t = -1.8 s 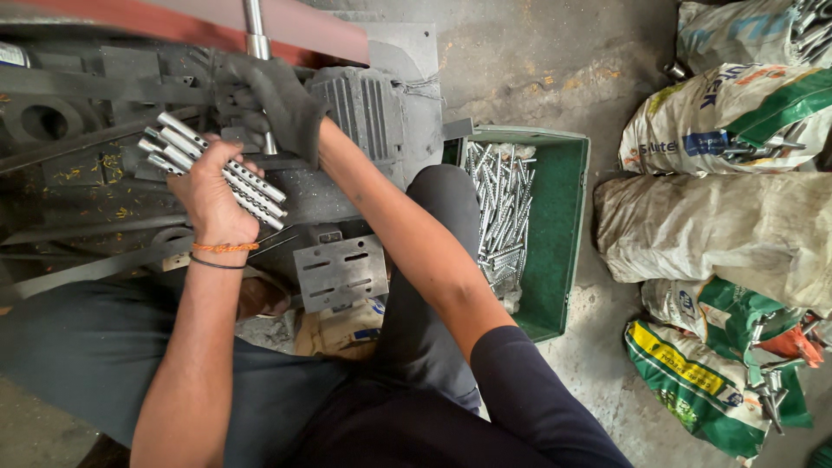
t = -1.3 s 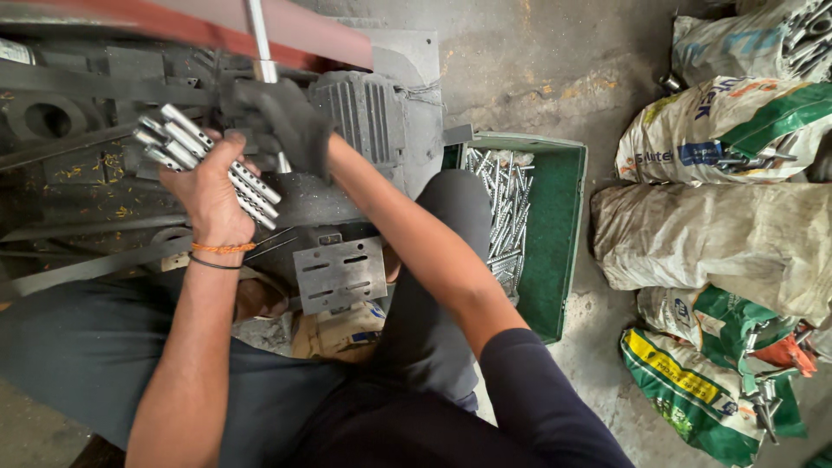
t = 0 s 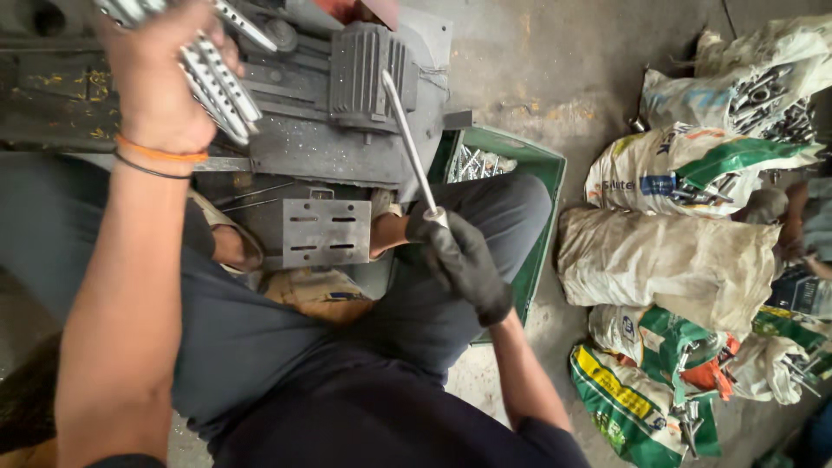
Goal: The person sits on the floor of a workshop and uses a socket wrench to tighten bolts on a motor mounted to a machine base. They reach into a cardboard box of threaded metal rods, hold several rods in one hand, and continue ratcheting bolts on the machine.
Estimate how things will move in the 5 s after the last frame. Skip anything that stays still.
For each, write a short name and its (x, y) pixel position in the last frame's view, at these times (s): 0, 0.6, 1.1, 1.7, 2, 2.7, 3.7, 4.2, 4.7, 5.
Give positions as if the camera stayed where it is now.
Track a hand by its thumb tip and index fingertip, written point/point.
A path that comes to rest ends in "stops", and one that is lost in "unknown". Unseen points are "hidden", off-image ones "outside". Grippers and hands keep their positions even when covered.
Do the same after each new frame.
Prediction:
bundle of perforated metal tubes: (192, 55) (228, 91) (287, 114) (225, 80) (189, 68) (184, 65) (184, 56) (203, 60) (232, 43) (233, 32)
long steel rod tool with handle: (420, 175) (357, 176) (348, 99) (303, 46) (302, 42) (290, 33) outside outside outside outside
left hand: (174, 0)/(189, 22) (207, 13)/(232, 50) (329, 90)/(321, 91) (260, 50)/(250, 49) (221, 40)/(210, 36) (211, 34)/(200, 34) (210, 19)/(199, 13) (229, 29)/(216, 23) outside/(238, 8) outside
right hand: (435, 232)/(417, 233) (394, 227)/(390, 235) (336, 155)/(340, 166) (280, 88)/(281, 100) (274, 91)/(287, 111) (259, 81)/(262, 93) (269, 12)/(276, 36) outside/(249, 1) outside outside

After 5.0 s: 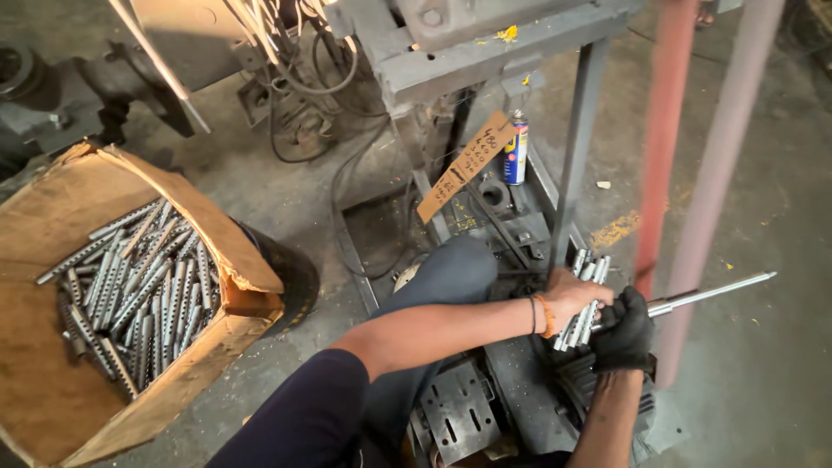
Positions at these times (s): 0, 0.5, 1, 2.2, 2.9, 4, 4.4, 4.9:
bundle of perforated metal tubes: (582, 302) (565, 300) (556, 295) (578, 317) (573, 316) (577, 318) (557, 300) (541, 286)
long steel rod tool with handle: (682, 299) (653, 311) (631, 303) outside (545, 432) (618, 367) (596, 339) (591, 337)
left hand: (615, 296)/(606, 294) (598, 309)/(588, 301) (585, 304)/(580, 296) (614, 297)/(602, 296) (619, 300)/(609, 298) (617, 323)/(601, 320) (594, 309)/(577, 300) (572, 291)/(562, 286)
right hand: (615, 295)/(613, 291) (586, 317)/(600, 301) (594, 291)/(587, 292) outside (516, 467)/(507, 463) (591, 364)/(578, 369) (560, 338)/(557, 341) (553, 339)/(557, 339)

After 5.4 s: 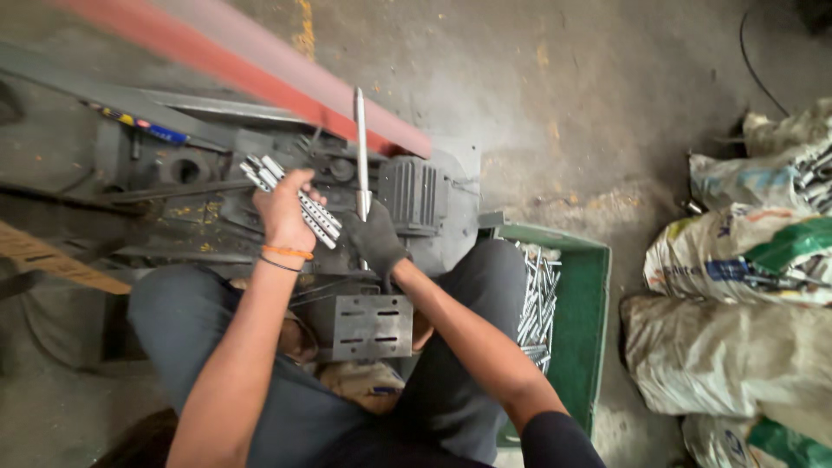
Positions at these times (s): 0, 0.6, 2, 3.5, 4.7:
bundle of perforated metal tubes: (291, 202) (291, 198) (279, 196) (277, 200) (272, 203)
long steel rod tool with handle: (363, 179) (363, 177) (361, 163) (345, 144) (351, 131)
left hand: (307, 166)/(298, 175) (308, 163)/(296, 172) (300, 168)/(292, 176) (297, 173)/(285, 183) (292, 177)/(278, 187)
right hand: (345, 213)/(352, 217) (344, 211)/(351, 218) (339, 196)/(343, 209) (320, 158)/(321, 166) (323, 137)/(327, 156)

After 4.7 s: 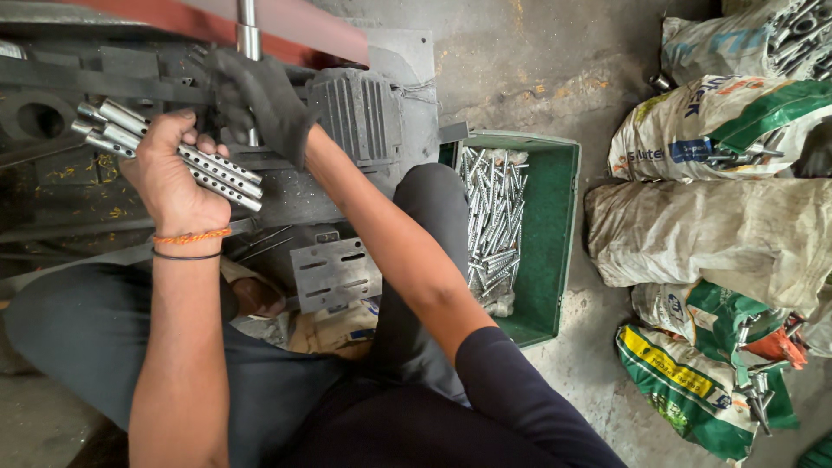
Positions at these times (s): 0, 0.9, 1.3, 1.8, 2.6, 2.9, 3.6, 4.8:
bundle of perforated metal tubes: (169, 153) (166, 156) (168, 157) (168, 156) (155, 138) (194, 97) (230, 121) (278, 170)
long steel rod tool with handle: (248, 36) (258, 37) (256, 35) (254, 34) (264, 105) (292, 122) (360, 218) (328, 146)
left hand: (186, 114)/(171, 131) (182, 117)/(169, 131) (184, 117)/(171, 132) (185, 116)/(172, 130) (179, 94)/(146, 100) (204, 111)/(175, 92) (215, 96)/(203, 106) (307, 138)/(320, 138)
right hand: (211, 51)/(225, 79) (212, 45)/(229, 78) (214, 51)/(227, 80) (209, 47)/(221, 75) (247, 175)/(239, 168) (297, 172)/(297, 152) (393, 276)/(378, 248) (327, 206)/(331, 209)

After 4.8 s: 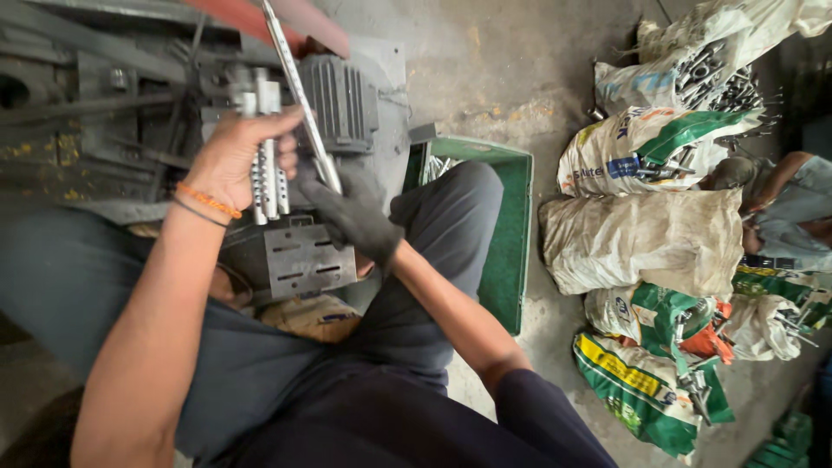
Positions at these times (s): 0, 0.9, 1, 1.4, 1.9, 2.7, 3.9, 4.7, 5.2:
bundle of perforated metal tubes: (263, 143) (147, 108) (145, 108) (135, 110) (141, 110) (148, 110) (148, 108) (140, 101) (160, 87)
long steel rod tool with handle: (311, 127) (250, 76) (243, 75) (236, 64) (231, 22) (223, 19) (234, 19) (219, 18) (481, 155)
left hand: (294, 114)/(305, 117) (156, 44)/(152, 60) (150, 44)/(149, 61) (140, 46)/(141, 67) (150, 49)/(148, 69) (156, 52)/(153, 69) (155, 47)/(155, 68) (136, 39)/(138, 65) (135, 25)/(147, 49)
right hand: (307, 183)/(310, 189) (219, 119)/(219, 131) (211, 118)/(207, 128) (204, 113)/(199, 123) (195, 46)/(206, 74) (174, 19)/(179, 39) (186, 24)/(180, 29) (174, 31)/(184, 49) (456, 165)/(454, 186)

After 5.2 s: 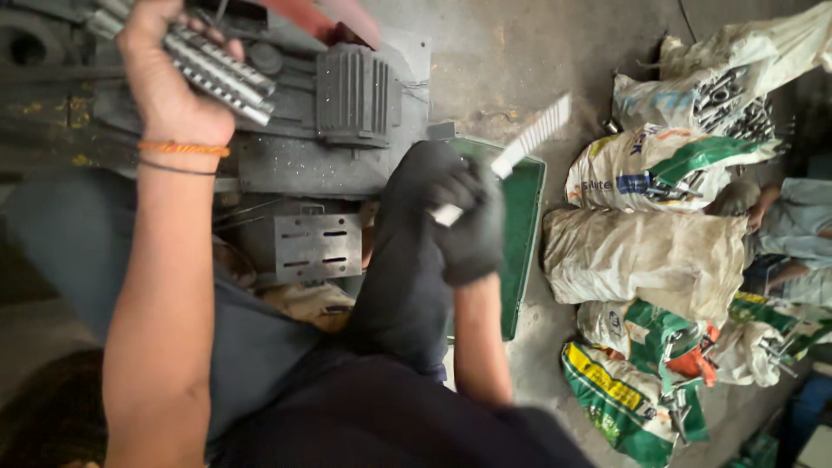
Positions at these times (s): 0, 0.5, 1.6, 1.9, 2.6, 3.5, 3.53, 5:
bundle of perforated metal tubes: (185, 60) (234, 75) (242, 82) (195, 66) (146, 69) (134, 72) stops
long steel rod tool with handle: (504, 161) (498, 225) (314, 94) (287, 51) (247, 62) (243, 67) (243, 67) (249, 52)
left hand: outside/(175, 18) (208, 9)/(212, 19) (277, 52)/(271, 52) (213, 18)/(201, 32) (159, 17)/(146, 34) (149, 20)/(139, 37) (149, 20)/(139, 36) (139, 18)/(132, 35)
right hand: (477, 169)/(473, 190) (482, 244)/(463, 250) (301, 142)/(308, 157) (259, 89)/(261, 97) (213, 92)/(215, 90) (210, 100)/(216, 102) (210, 100)/(217, 102) (207, 70)/(213, 84)

